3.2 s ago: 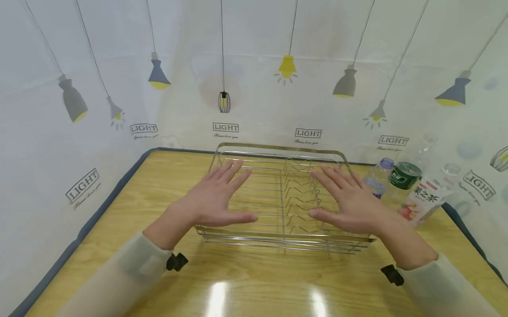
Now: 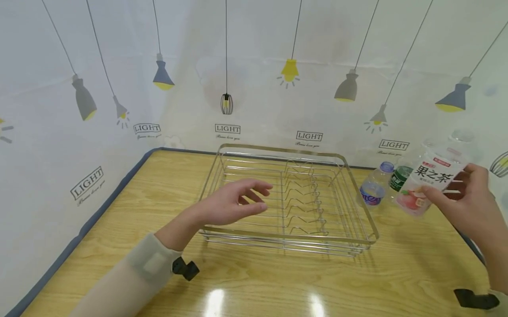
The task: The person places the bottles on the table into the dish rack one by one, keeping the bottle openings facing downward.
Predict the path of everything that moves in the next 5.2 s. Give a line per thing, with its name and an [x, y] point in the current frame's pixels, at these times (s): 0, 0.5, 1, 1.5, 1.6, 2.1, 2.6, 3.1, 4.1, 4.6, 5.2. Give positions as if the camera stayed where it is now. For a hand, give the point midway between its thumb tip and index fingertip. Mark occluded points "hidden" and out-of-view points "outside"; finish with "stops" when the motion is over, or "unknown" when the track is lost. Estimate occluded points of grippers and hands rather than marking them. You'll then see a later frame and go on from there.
peach tea bottle with pink and white label: [433, 175] [383, 167] [318, 172] [293, 187] [294, 188] [289, 189] [283, 184] [284, 185] [290, 178] [288, 174] [280, 168]
left hand: [270, 196] [270, 192] [274, 185] [272, 178] [273, 179] [272, 183] [259, 183] [257, 185] [271, 185] [276, 184] [272, 176]
right hand: [427, 175] [379, 165] [319, 170] [296, 187] [295, 188] [297, 189] [312, 185] [314, 183] [312, 161] [302, 149] [291, 152]

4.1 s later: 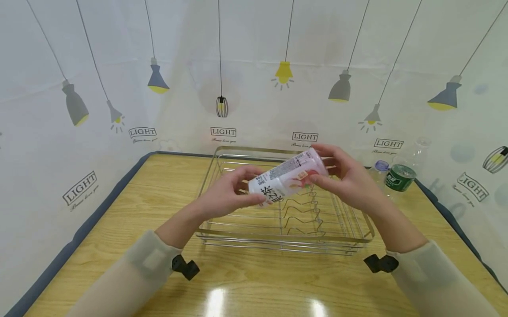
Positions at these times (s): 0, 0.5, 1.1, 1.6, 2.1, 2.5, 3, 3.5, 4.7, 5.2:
peach tea bottle with pink and white label: [284, 179] [282, 174] [275, 169] [275, 171] [273, 172] [277, 162] [271, 146] [254, 127] [226, 131] [227, 146]
left hand: [267, 186] [272, 185] [267, 177] [269, 177] [267, 180] [237, 185] [210, 193] [217, 203] stops
right hand: [307, 161] [297, 150] [286, 153] [280, 159] [278, 163] [282, 153] [275, 137] [260, 120] [235, 124] [234, 139]

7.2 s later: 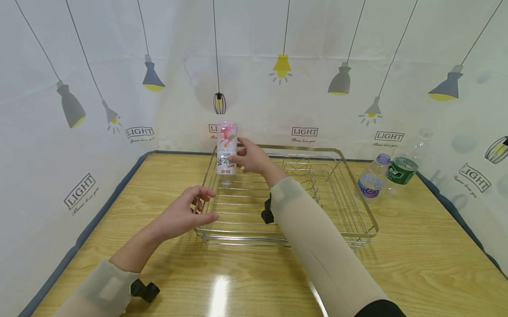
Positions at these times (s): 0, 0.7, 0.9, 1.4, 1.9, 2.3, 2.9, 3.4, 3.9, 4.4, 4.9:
clear bottle with green label: [406, 166] [406, 166] [406, 166] [406, 166] [406, 166] [406, 166] [406, 166] [406, 166] [405, 166] [430, 153] [414, 133]
left hand: [220, 204] [220, 204] [220, 204] [219, 204] [219, 204] [219, 203] [218, 203] [218, 203] [218, 203] [218, 201] [211, 192]
right hand: [235, 148] [238, 141] [239, 130] [263, 117] [327, 132] [385, 136] [424, 148] [409, 159] [404, 161] [428, 144] [411, 125]

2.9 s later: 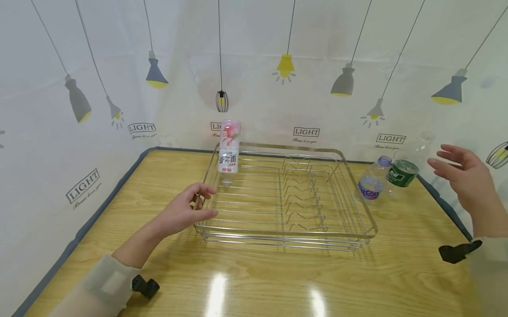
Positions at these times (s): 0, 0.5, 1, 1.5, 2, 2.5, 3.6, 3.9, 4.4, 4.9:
clear bottle with green label: [406, 169] [406, 169] [406, 169] [431, 156] [416, 137] [349, 155] [307, 188] [298, 184] [295, 180] [294, 174]
left hand: [219, 201] [219, 201] [219, 201] [219, 199] [213, 189] [230, 170] [278, 182] [265, 180] [260, 183] [274, 180]
right hand: [425, 151] [410, 162] [405, 164] [430, 147] [413, 128] [345, 147] [298, 184] [312, 173] [318, 169] [312, 149]

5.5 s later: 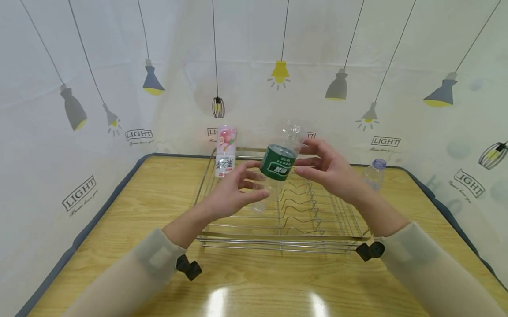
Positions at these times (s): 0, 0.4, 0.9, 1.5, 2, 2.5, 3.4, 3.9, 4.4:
clear bottle with green label: [277, 166] [278, 166] [276, 164] [274, 142] [267, 130] [260, 124] [249, 126] [247, 142] [247, 149]
left hand: [267, 177] [270, 177] [268, 177] [232, 185] [209, 196] [214, 210] stops
right hand: [296, 156] [286, 158] [281, 158] [280, 137] [274, 124] [265, 119] [254, 122] [253, 134] [251, 143]

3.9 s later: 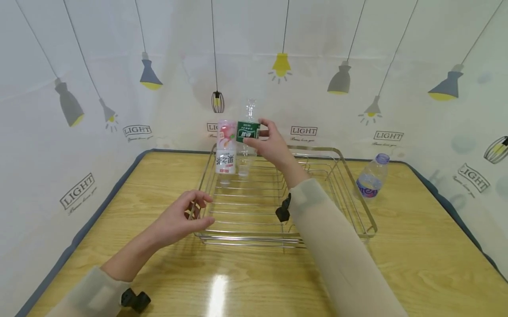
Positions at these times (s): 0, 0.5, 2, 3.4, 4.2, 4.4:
clear bottle with green label: [248, 137] [248, 145] [247, 148] stops
right hand: [253, 130] [252, 139] [253, 144] [356, 129] [381, 164] [377, 169]

